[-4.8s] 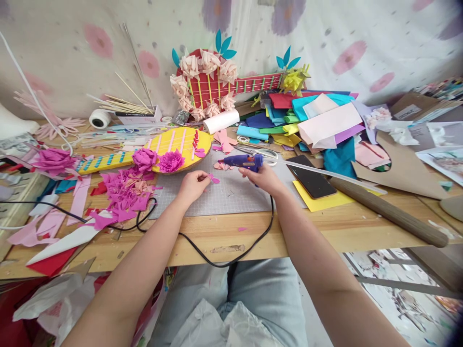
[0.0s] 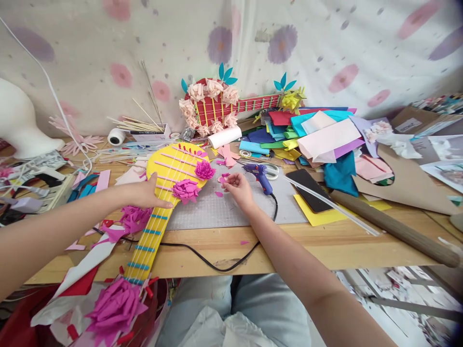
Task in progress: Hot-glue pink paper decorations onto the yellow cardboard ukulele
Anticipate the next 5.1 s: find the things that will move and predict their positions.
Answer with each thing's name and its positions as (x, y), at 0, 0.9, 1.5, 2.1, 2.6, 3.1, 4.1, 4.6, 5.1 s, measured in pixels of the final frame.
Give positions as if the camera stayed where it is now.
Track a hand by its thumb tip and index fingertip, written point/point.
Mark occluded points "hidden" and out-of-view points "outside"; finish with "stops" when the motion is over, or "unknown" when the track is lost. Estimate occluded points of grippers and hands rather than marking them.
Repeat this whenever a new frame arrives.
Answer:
small pink paper petal: (225, 177) (208, 178) (205, 179) (204, 176) hidden hidden hidden hidden hidden
small pink paper petal: (219, 194) (219, 194) (219, 194) (219, 194) (219, 194) (219, 194) (224, 188) (226, 189) (228, 190)
left hand: (171, 203)/(162, 174) (204, 171)/(208, 148) (204, 170)/(206, 150) (202, 171)/(207, 151) (201, 178)/(209, 151) (201, 176)/(211, 153) (222, 202)/(226, 182) (226, 195)/(227, 189) (230, 191)/(226, 183)
right hand: (223, 183)/(229, 179) (209, 181)/(218, 174) (204, 178)/(213, 171) (203, 176)/(206, 172) (206, 172)/(208, 170) (212, 168)/(220, 166) (224, 192)/(225, 182) (226, 196)/(226, 186) unknown

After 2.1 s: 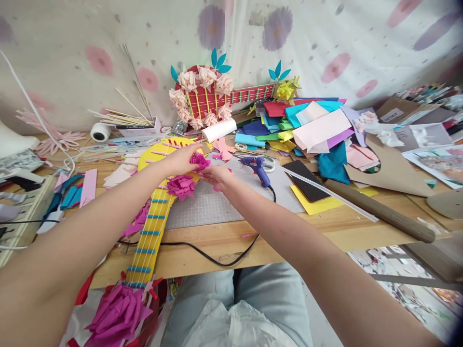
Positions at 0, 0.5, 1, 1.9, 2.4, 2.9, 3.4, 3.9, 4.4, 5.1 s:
blue hot glue gun: (257, 165) (257, 165) (257, 165) (257, 165) (257, 165) (257, 165) (259, 164) (253, 174) stops
small pink paper petal: (216, 189) (216, 189) (216, 189) (222, 183) (223, 185) (226, 184) (224, 180) stops
left hand: (198, 167)/(203, 145) (198, 174)/(204, 146) (198, 172)/(207, 147) (221, 197)/(223, 177) (224, 190)/(225, 184) (228, 185)/(224, 178) (226, 180)/(221, 177) stops
right hand: (200, 172)/(203, 167) (203, 167)/(205, 166) (209, 163)/(217, 160) (222, 188)/(222, 177) (225, 191)/(224, 181) unknown

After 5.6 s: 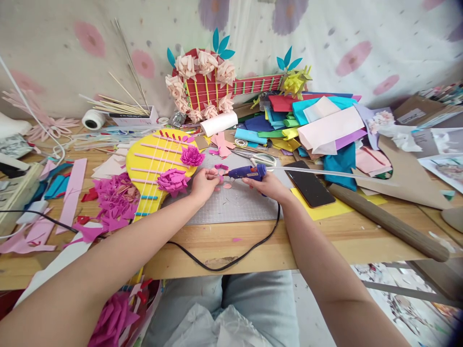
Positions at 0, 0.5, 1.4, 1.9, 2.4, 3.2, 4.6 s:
blue hot glue gun: (250, 173) (259, 164) stops
small pink paper petal: (221, 178) (230, 182) (164, 154) (161, 153) (179, 160) hidden hidden
left hand: (222, 177)/(217, 174) (231, 180)/(223, 173) (167, 156)/(156, 147) (163, 154)/(153, 146) (181, 163)/(172, 147) (186, 162)/(179, 143) unknown
right hand: (243, 180)/(245, 181) (251, 168)/(257, 173) (208, 168)/(215, 156) (181, 161)/(182, 141) (191, 158)/(194, 147) (191, 159)/(194, 149) (210, 162)/(214, 154)

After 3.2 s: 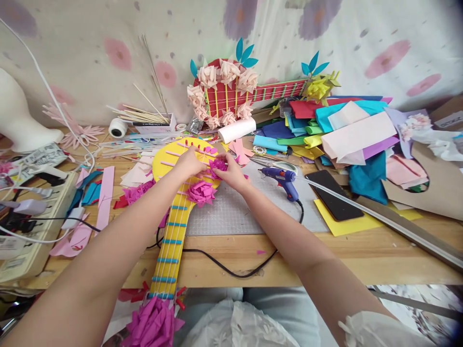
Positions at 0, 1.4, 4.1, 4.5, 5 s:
yellow cardboard ukulele: (185, 182) hidden (182, 177) (187, 178) (198, 177)
right hand: (213, 169)/(216, 159) (234, 173)/(237, 164) (229, 190)/(226, 181) (225, 180)/(230, 166) (224, 167)/(234, 144)

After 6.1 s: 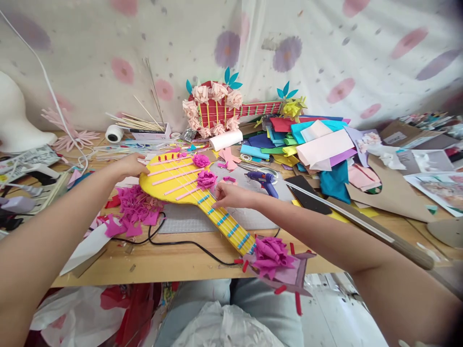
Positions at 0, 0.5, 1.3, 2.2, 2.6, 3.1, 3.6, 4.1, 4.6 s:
yellow cardboard ukulele: (184, 183) (187, 194) stops
small pink paper petal: hidden hidden (176, 154) (188, 178) (192, 183) (184, 186) (184, 180) stops
left hand: (150, 174)/(146, 159) (142, 169)/(139, 159) (175, 161)/(176, 158) (192, 180)/(184, 173) (196, 185)/(187, 174) (182, 188)/(185, 174) (184, 178)/(178, 170) (176, 177)/(169, 168) (183, 179)/(177, 159)
right hand: (212, 209)/(219, 198) (238, 206)/(237, 203) (259, 190)/(264, 179) (268, 196)/(280, 194) (234, 198)/(243, 194) (184, 187)/(184, 171) (186, 180)/(190, 171) (180, 182)/(184, 171) (184, 174)/(186, 166)

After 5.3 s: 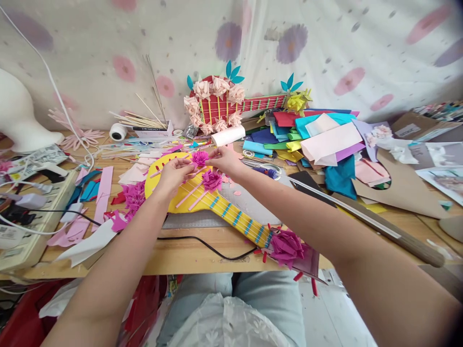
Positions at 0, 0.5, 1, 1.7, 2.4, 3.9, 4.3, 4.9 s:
blue hot glue gun: (265, 172) (265, 172) (250, 167) (228, 160) (224, 160) (256, 166) stops
left hand: (197, 166)/(190, 163) (198, 164)/(189, 162) (203, 173)/(195, 168) (198, 172)/(189, 167) (197, 172)/(188, 167) (196, 169)/(186, 163) (196, 167)/(185, 162) (192, 162)/(180, 161)
right hand: (205, 164)/(210, 159) (270, 201)/(273, 203) unknown

